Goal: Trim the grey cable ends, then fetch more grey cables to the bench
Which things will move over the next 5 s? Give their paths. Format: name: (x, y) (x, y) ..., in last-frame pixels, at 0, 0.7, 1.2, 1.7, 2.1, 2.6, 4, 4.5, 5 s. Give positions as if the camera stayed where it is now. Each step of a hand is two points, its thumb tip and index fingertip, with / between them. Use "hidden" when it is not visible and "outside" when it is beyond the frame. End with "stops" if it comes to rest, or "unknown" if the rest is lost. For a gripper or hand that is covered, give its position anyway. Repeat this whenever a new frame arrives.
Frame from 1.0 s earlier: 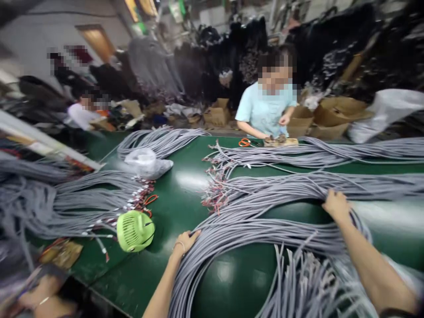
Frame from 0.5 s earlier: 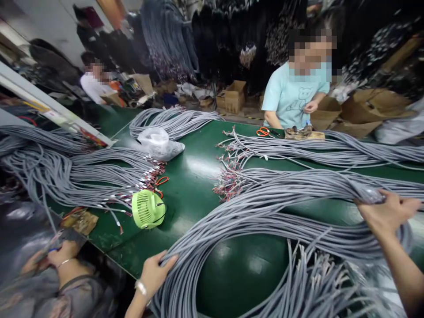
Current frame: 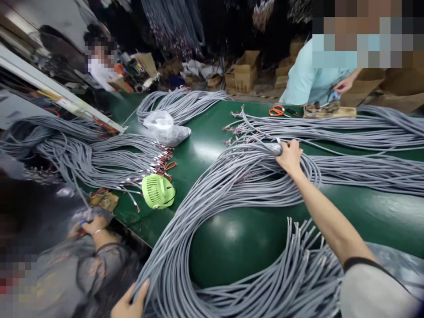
large looped bundle of grey cables: (195, 208) (185, 231) (183, 227) (191, 224) (185, 229) (187, 233) (154, 309) outside outside
left hand: (145, 285)/(142, 290) (156, 257)/(158, 249) (156, 266)/(156, 261) (228, 200)/(231, 196) (216, 208)/(217, 201) (181, 239)/(185, 231) unknown
right hand: (278, 154)/(279, 144) (277, 296)/(276, 282) (254, 182)/(258, 182) (273, 198)/(275, 204) (224, 200)/(228, 195) (203, 225)/(210, 211) (198, 257)/(183, 252) outside outside

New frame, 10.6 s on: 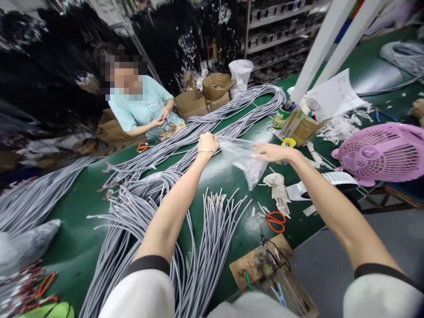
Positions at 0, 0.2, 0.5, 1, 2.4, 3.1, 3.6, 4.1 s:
large looped bundle of grey cables: (139, 234) (139, 234) outside outside outside outside outside outside
clear plastic bag of small white parts: (245, 158) (254, 144) (248, 162) stops
left hand: (217, 137)/(215, 139) (217, 146)/(219, 147) (206, 249)/(211, 243) outside outside outside outside outside

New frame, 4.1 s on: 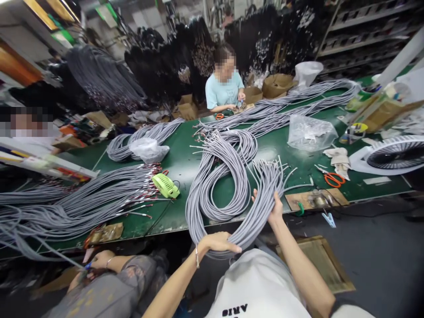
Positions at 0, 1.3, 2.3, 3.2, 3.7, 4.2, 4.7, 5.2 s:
large looped bundle of grey cables: (219, 208) (224, 196) (226, 200) (222, 196) (223, 196) (230, 202) (218, 190) (223, 195)
left hand: (241, 249)/(236, 248) (253, 221)/(243, 212) (245, 230)/(242, 219) (242, 232)/(242, 222) (243, 232)/(242, 222) (246, 232)/(242, 223) (242, 233)/(242, 223) (249, 234)/(248, 221)
right hand: (274, 193)/(257, 193) (249, 176)/(248, 167) (247, 162)/(253, 153) (254, 153)/(254, 143) (254, 163)/(256, 167) (241, 171)/(243, 172) (219, 207)/(226, 204) (225, 209)/(231, 208)

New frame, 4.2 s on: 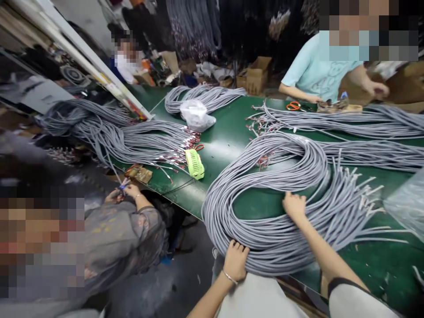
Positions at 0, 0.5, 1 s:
large looped bundle of grey cables: (248, 225) (243, 200) (245, 210)
left hand: (247, 267)/(248, 253) (242, 263)/(248, 251) (249, 272)/(256, 256)
right hand: (282, 197)/(284, 197) (234, 221)/(243, 219) (239, 226)/(245, 227)

